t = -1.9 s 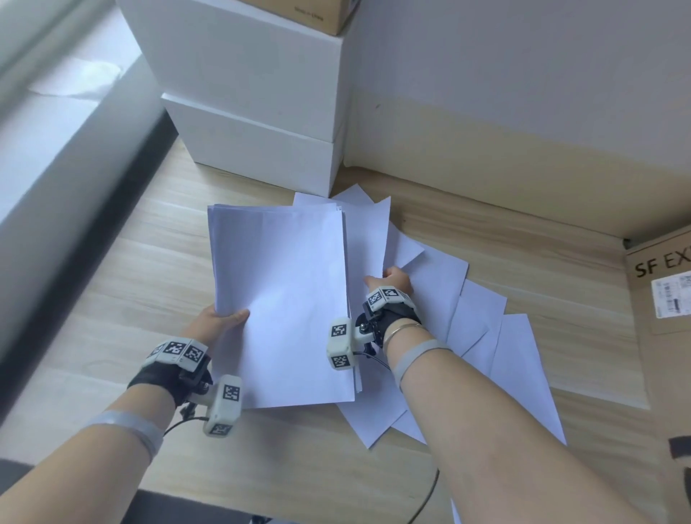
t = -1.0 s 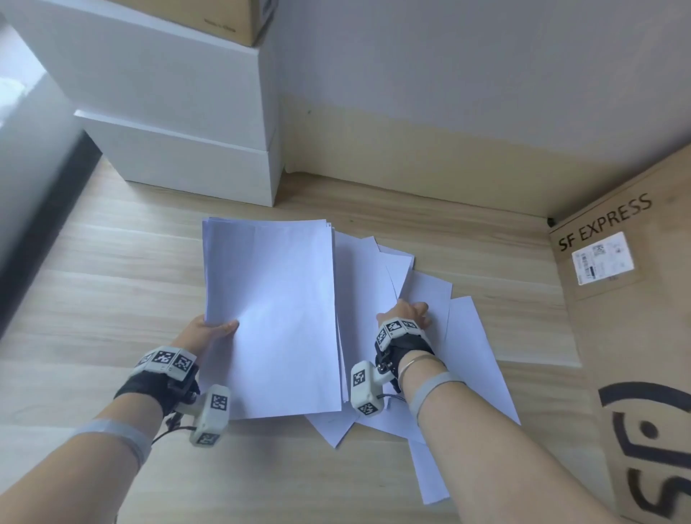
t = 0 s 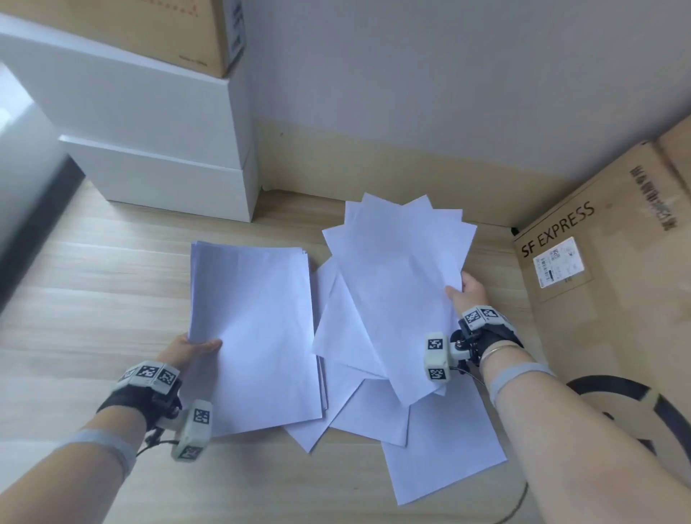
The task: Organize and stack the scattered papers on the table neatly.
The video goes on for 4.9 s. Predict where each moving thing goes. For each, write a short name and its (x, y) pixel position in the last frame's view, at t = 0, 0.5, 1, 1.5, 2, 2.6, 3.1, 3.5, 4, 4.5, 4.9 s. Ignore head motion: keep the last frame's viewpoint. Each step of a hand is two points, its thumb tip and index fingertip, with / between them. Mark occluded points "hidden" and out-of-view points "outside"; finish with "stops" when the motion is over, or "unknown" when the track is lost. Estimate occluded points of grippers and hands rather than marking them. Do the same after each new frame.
stack of white paper: (255, 337) (243, 353) (266, 345) (267, 347) (275, 348) (287, 344) (291, 343) (299, 344) (297, 346) (306, 346) (288, 345)
fanned bunch of white sheets: (397, 290) (295, 337) hidden hidden hidden hidden hidden hidden hidden hidden hidden
few loose white sheets: (432, 432) (432, 432) (432, 432) (396, 331) (388, 333) (392, 353) (394, 359) (410, 380) (410, 380) (467, 327) (363, 333)
left hand: (219, 347)/(216, 349) (236, 330)/(220, 349) (239, 354)/(234, 351) (232, 359)/(228, 360) (239, 357)/(232, 359) (252, 352)/(251, 351) (255, 353)/(257, 351) (263, 350)/(263, 348) (267, 353)/(265, 347) (271, 338)/(260, 335) (267, 324)/(259, 330)
right hand: (451, 290)/(444, 277) (342, 310)/(348, 302) (319, 313)/(326, 318) (361, 344)/(392, 321) (369, 345)/(386, 348) (395, 360)/(404, 358) (415, 345)/(421, 341) (453, 361)/(453, 358) (450, 369)/(463, 351) (511, 332)/(516, 326) (405, 328)/(409, 320)

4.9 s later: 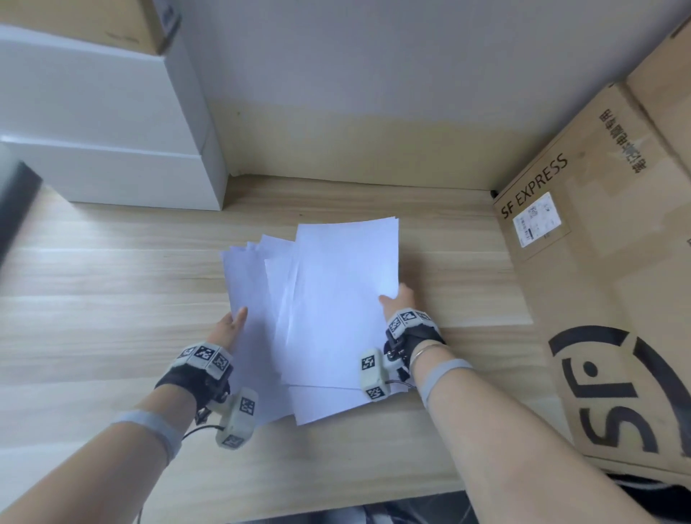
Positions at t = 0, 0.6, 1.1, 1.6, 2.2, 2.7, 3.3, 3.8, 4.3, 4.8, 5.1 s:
stack of white paper: (270, 330) (300, 317) (318, 215) (306, 227) (302, 224) (308, 224) (322, 200) (329, 241) (333, 256) (332, 265) (332, 255)
left hand: (246, 310)/(240, 317) (265, 325)/(260, 317) (270, 259)/(272, 255) (267, 211)/(258, 190) (238, 148)/(231, 142) (276, 215)/(268, 208) (275, 201)/(269, 184) (276, 250)/(264, 235) (288, 272)/(273, 250) (285, 283)/(268, 266) (270, 240)/(224, 208)
right hand: (386, 300)/(390, 292) (342, 300)/(343, 302) (373, 224)/(375, 217) (345, 206)/(367, 183) (349, 205)/(364, 196) (386, 163)/(373, 158) (354, 170)/(376, 178) (397, 231)/(401, 229) (382, 284)/(395, 274) (377, 296)/(389, 289) (398, 257)/(398, 259)

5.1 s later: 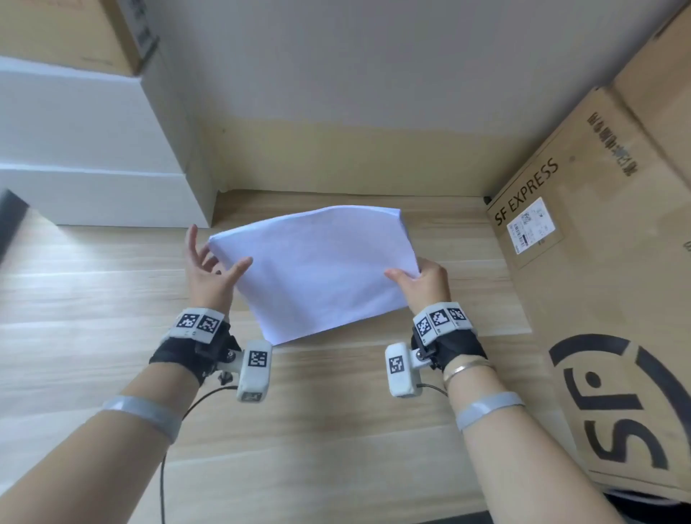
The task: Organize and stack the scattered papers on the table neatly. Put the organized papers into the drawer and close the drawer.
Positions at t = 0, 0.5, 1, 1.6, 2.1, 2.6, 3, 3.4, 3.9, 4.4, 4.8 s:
stack of white paper: (320, 270) (324, 240) (318, 241) (314, 278) (307, 310) (301, 392) (271, 479) outside outside outside outside
left hand: (255, 258)/(207, 226) (281, 230)/(281, 236) (272, 256)/(274, 252) (281, 309)/(273, 296) (277, 350)/(272, 335) (276, 434)/(265, 412) outside/(227, 508) outside outside outside outside
right hand: (387, 270)/(388, 272) (379, 211)/(385, 214) (358, 253)/(372, 246) (340, 301)/(348, 298) (332, 331)/(343, 327) (332, 405)/(366, 385) (305, 494)/(336, 463) outside outside outside outside

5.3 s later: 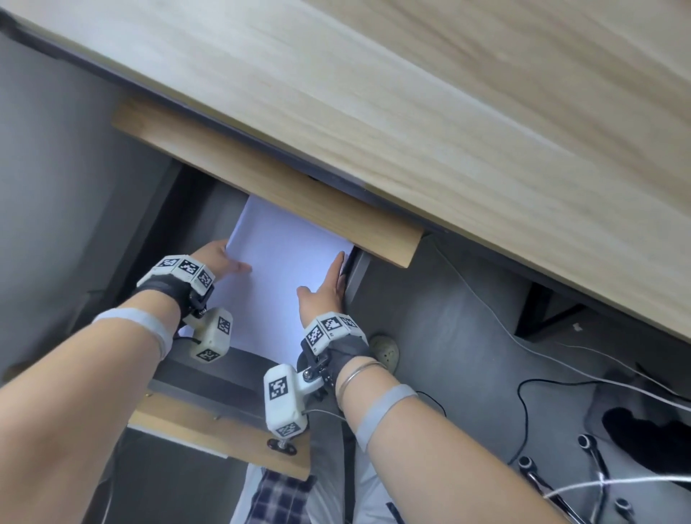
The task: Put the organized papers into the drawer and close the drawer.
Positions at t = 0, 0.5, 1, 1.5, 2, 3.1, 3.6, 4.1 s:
wood-front drawer with white handle: (227, 357) (227, 357) (227, 357) (227, 357) (228, 334) (255, 243) (265, 213) (273, 215)
left hand: (250, 268)/(246, 257) (240, 261)/(231, 233) (232, 264)/(224, 248) (134, 374)/(146, 357) (164, 437)/(146, 432) (233, 292)/(230, 295) (272, 222)/(257, 222) (273, 212)/(263, 209)
right hand: (308, 288)/(342, 249) (324, 285)/(325, 254) (332, 285)/(321, 264) (312, 305)/(291, 299) (304, 326)/(282, 322) (403, 284)/(389, 278) (419, 269)/(409, 263) (416, 267)/(407, 259)

